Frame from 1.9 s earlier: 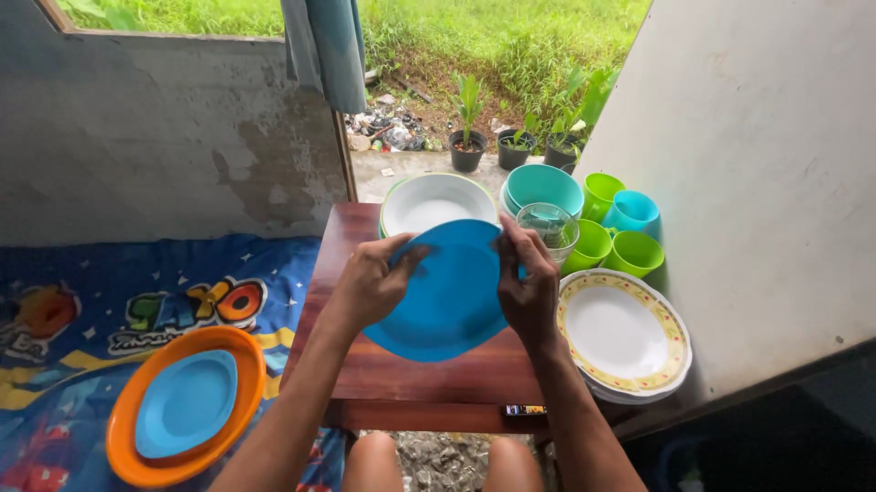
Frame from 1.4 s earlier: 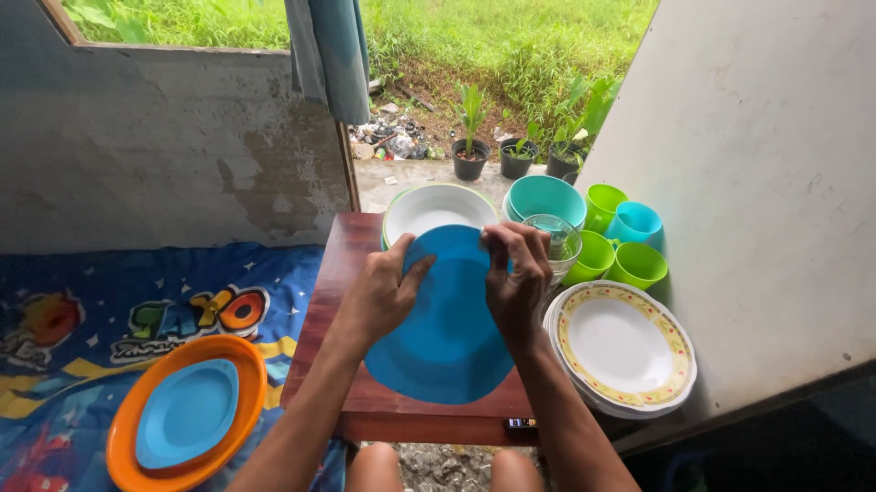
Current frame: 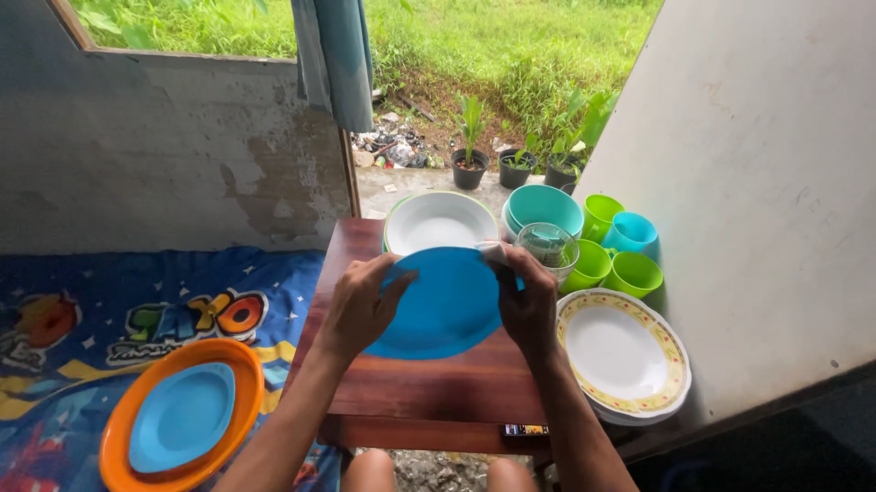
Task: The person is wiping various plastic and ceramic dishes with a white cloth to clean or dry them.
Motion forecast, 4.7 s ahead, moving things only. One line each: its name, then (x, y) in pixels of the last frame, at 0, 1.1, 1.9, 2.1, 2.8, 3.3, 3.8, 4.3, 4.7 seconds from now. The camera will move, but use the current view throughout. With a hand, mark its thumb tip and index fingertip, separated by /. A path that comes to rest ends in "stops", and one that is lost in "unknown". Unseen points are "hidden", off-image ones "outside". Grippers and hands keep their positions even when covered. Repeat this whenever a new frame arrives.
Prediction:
small white cloth: (490, 250) (506, 267) (511, 269) (506, 264) (505, 270) (501, 269) (551, 276) (529, 248) (552, 256)
left hand: (413, 275)/(410, 271) (443, 275)/(445, 263) (478, 274)/(454, 274) (477, 269)/(454, 271) (471, 271)/(446, 272) (479, 275)/(457, 276) (458, 268)/(437, 273) (461, 267)/(444, 271) (467, 265)/(447, 266)
right hand: (493, 263)/(489, 247) (506, 276)/(498, 256) (516, 284)/(512, 257) (510, 278)/(499, 249) (514, 284)/(504, 254) (511, 282)/(503, 253) (565, 274)/(560, 256) (541, 237)/(539, 215) (538, 251)/(558, 234)

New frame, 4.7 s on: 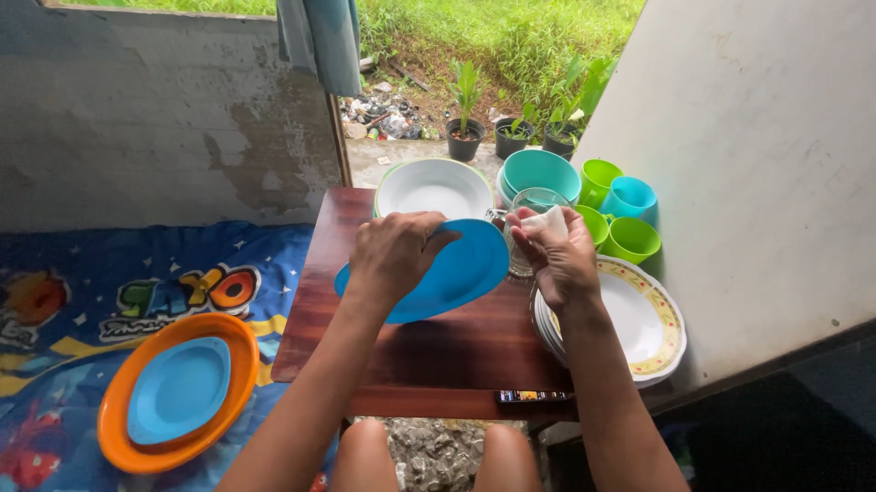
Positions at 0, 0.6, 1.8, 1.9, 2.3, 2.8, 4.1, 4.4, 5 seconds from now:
small white cloth: (545, 227) (559, 229) (548, 225) (542, 235) (494, 218) (504, 238) (506, 237) stops
left hand: (457, 235)/(436, 237) (472, 231)/(446, 232) (480, 235)/(455, 234) (482, 234)/(458, 235) (477, 231)/(456, 230) (451, 243)/(449, 240) (463, 240)/(460, 242) stops
right hand: (530, 222)/(551, 205) (559, 214)/(553, 202) (557, 224)/(543, 209) (546, 233)/(535, 225) (495, 221)/(490, 221) (502, 240)/(495, 235) (512, 242)/(505, 224) (516, 242)/(511, 221) (505, 245)/(507, 216)

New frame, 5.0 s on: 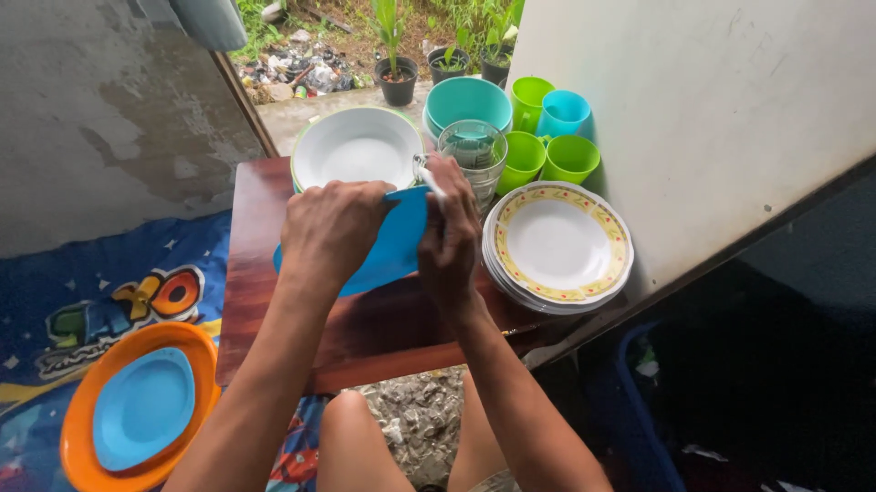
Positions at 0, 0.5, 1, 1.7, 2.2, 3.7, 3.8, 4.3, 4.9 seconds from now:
small white cloth: (431, 182) (455, 205) (430, 194) (454, 215) (396, 191) (431, 191) (414, 185) (467, 188) (405, 196)
left hand: (386, 199)/(386, 201) (379, 204)/(378, 197) (375, 210)/(385, 209) (365, 206)/(363, 198) (370, 213)/(366, 189) (369, 210)/(381, 208) (365, 207)/(374, 199) (376, 194)/(383, 199) (380, 199)/(386, 207)
right hand: (428, 195)/(426, 162) (451, 210)/(447, 184) (428, 211)/(424, 181) (448, 222)/(442, 203) (415, 197)/(394, 179) (441, 194)/(427, 174) (427, 187)/(409, 163) (460, 195)/(450, 168) (423, 194)/(410, 164)

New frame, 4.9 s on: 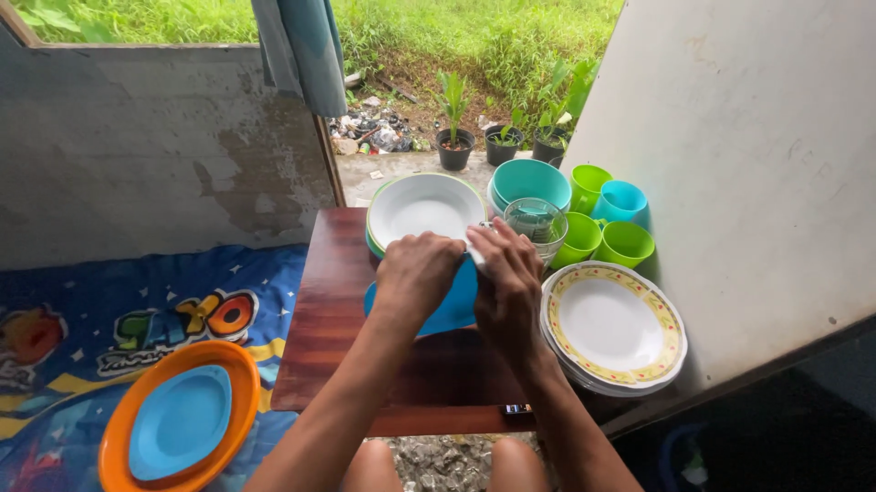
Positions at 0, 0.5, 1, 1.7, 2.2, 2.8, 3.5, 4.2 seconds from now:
small white cloth: (476, 256) (483, 253) (480, 259) (491, 257) (476, 247) (462, 253) (508, 274) (496, 255)
left hand: (447, 253)/(450, 261) (448, 253)/(452, 260) (445, 257)/(450, 262) (436, 261)/(441, 268) (414, 265)/(413, 258) (438, 261)/(444, 245) (432, 256)/(435, 253) (431, 261)/(441, 258)
right hand: (493, 256)/(486, 228) (502, 260)/(491, 228) (494, 265)/(482, 232) (495, 275)/(490, 238) (475, 252)/(473, 233) (478, 264)/(463, 230) (500, 282)/(490, 261) (499, 264)/(490, 240)

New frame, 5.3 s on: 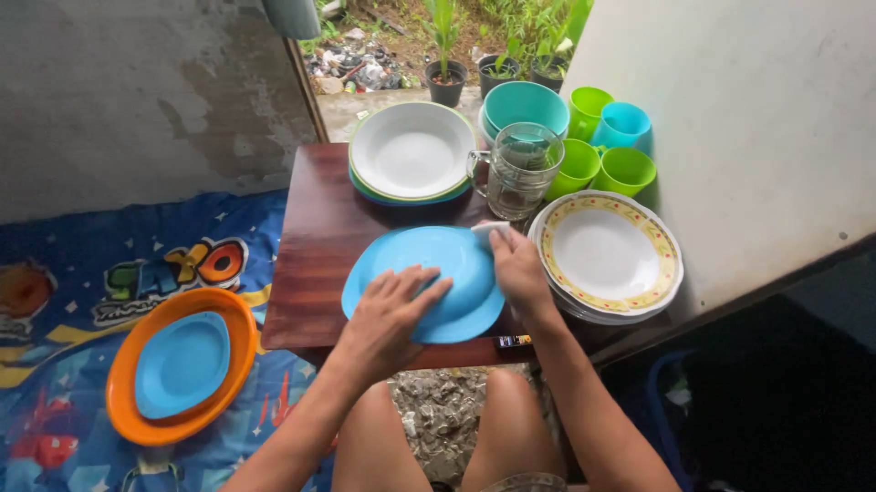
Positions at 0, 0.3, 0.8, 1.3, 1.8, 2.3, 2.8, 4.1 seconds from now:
blue plastic plate: (426, 283) (414, 290) (412, 286) (410, 291) (409, 288) (411, 287) (408, 286) (405, 303)
small white cloth: (490, 228) (468, 255) (458, 259) (435, 238) (423, 226) (445, 235) (438, 230) (437, 251)
left hand: (420, 338)/(447, 280) (433, 367)/(439, 299) (416, 266)/(391, 227) (409, 264)/(388, 231) (402, 260)/(386, 231) (399, 258)/(385, 229) (395, 257)/(382, 228) (394, 256)/(379, 237)
right hand: (496, 229)/(478, 226) (469, 260)/(464, 247) (465, 266)/(456, 242) (450, 255)/(437, 232) (435, 233)/(422, 216) (451, 232)/(445, 228) (450, 229)/(437, 222) (444, 253)/(437, 239)

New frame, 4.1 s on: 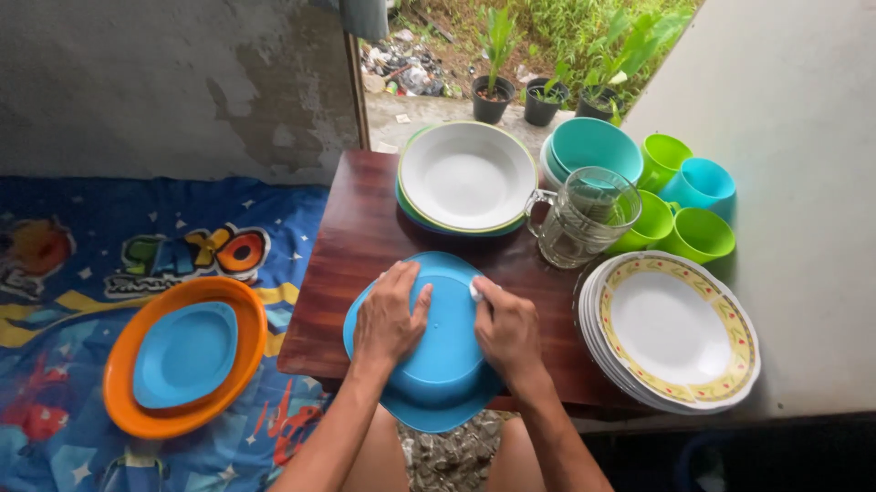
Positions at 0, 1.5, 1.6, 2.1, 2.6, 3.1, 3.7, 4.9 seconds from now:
blue plastic plate: (431, 339) (437, 328) (435, 328) (436, 329) (438, 326) (440, 328) (437, 325) (451, 342)
small white cloth: (475, 288) (493, 283) (480, 265) (454, 256) (510, 305) (433, 246) (503, 302) (478, 273)
right hand: (483, 292)/(477, 275) (507, 294)/(492, 272) (500, 274)/(483, 263) (475, 262)/(458, 249) (514, 325)/(508, 300) (460, 256)/(434, 241) (511, 317)/(506, 298) (485, 283)/(475, 267)

